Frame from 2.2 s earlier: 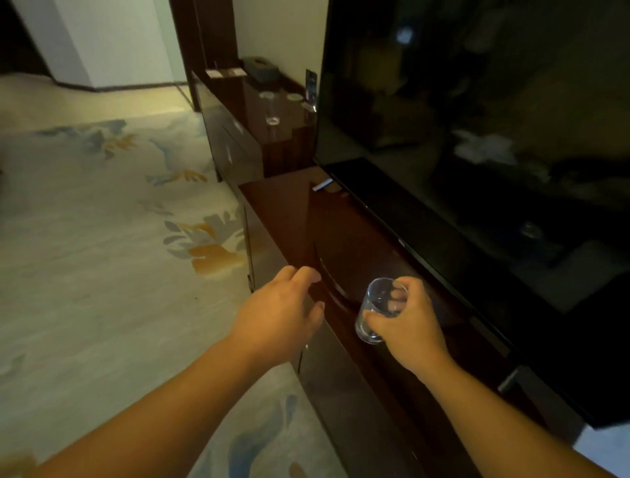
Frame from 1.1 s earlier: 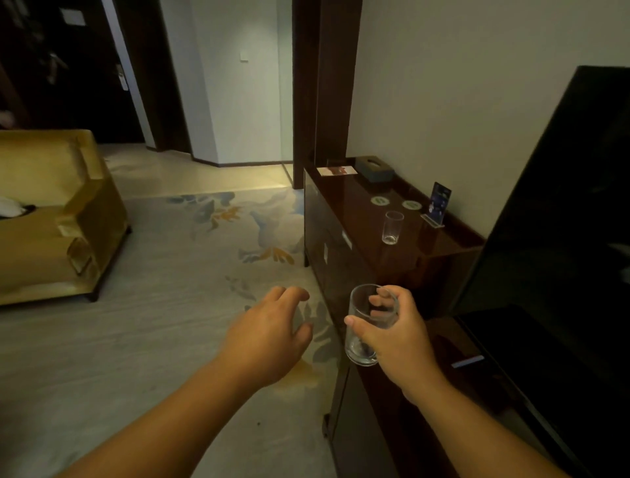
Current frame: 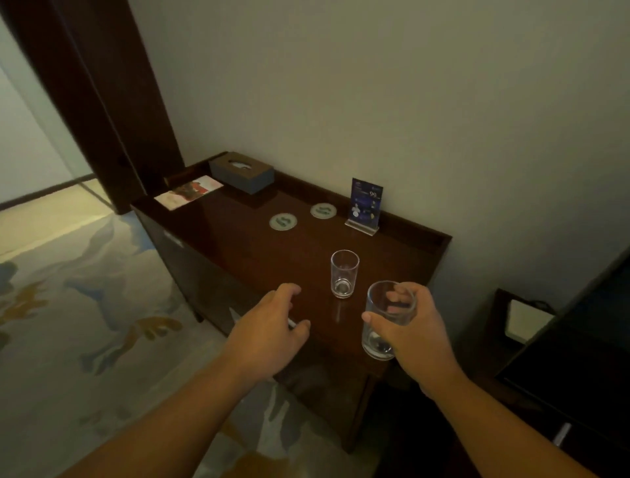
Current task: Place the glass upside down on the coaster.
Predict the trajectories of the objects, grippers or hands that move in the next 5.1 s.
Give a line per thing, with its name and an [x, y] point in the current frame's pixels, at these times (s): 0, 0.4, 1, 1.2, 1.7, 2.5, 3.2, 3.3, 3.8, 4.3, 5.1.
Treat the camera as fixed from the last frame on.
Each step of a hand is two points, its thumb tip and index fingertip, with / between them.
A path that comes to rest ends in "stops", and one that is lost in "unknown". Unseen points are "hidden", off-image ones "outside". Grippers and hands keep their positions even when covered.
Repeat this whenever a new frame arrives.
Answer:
clear drinking glass: [385, 319] [391, 286] [380, 272] [373, 268] [312, 213] [312, 183] [318, 187] [318, 187] [319, 184] [323, 192] [324, 192]
clear drinking glass: [344, 274] [344, 274] [345, 271] [341, 264] [272, 209] [263, 183] [281, 200] [281, 200] [282, 202] [284, 209] [285, 209]
left hand: [311, 316]/[301, 278] [333, 293]/[319, 259] [352, 288]/[349, 262] [345, 283]/[345, 256] [277, 225]/[277, 203] [270, 195]/[267, 177] [280, 206]/[287, 195] [281, 207]/[287, 196] [283, 208]/[289, 197] [274, 217]/[284, 198] [282, 197]/[280, 198]
right hand: [361, 319]/[389, 285] [373, 284]/[402, 264] [366, 269]/[398, 262] [358, 266]/[392, 257] [299, 217]/[329, 200] [301, 188]/[319, 173] [308, 191]/[329, 184] [310, 191]/[329, 183] [311, 189]/[329, 180] [313, 199]/[345, 190] [294, 198]/[293, 215]

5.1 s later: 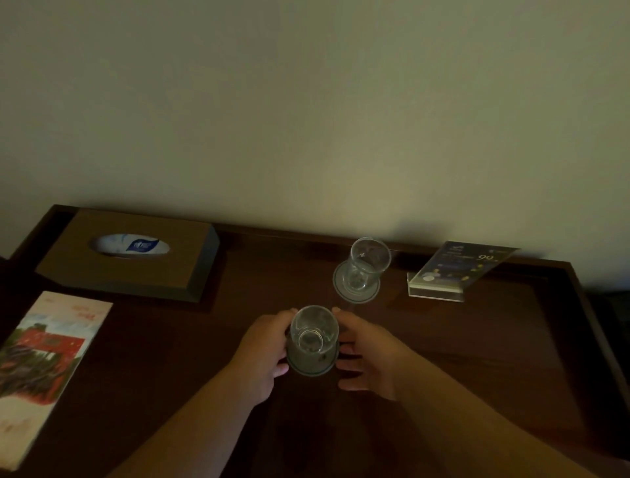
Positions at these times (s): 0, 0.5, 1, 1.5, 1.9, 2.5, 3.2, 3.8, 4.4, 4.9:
clear drinking glass: [313, 334] [311, 342] [304, 338] [288, 286] [292, 258] stops
round white printed coaster: [312, 352] [310, 352] [304, 349] [287, 307] [289, 280] stops
left hand: [294, 311]/[294, 318] [295, 320]/[297, 331] [285, 316]/[294, 316] [277, 267]/[279, 269] [282, 244]/[288, 245] [282, 247]/[284, 247] [284, 250]/[289, 250] [264, 260]/[270, 268] [261, 251]/[269, 263] [260, 248]/[271, 264]
right hand: [329, 310]/[326, 330] [328, 314]/[321, 327] [321, 307]/[305, 323] [306, 258]/[294, 277] [308, 234]/[298, 256] [307, 235]/[307, 260] [311, 235]/[304, 257] [353, 299]/[354, 309] [366, 295]/[367, 297] [320, 275]/[312, 283]

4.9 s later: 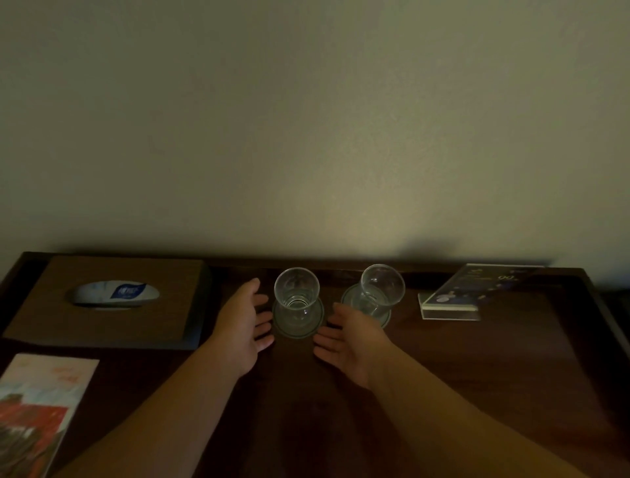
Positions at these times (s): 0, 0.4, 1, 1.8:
left hand: [260, 283]/[272, 298] [264, 282]/[264, 282] [283, 280]/[295, 282] [283, 280]/[294, 280]
right hand: [328, 307]/[318, 316] [325, 309]/[314, 312] [314, 296]/[303, 294] [314, 291]/[304, 289]

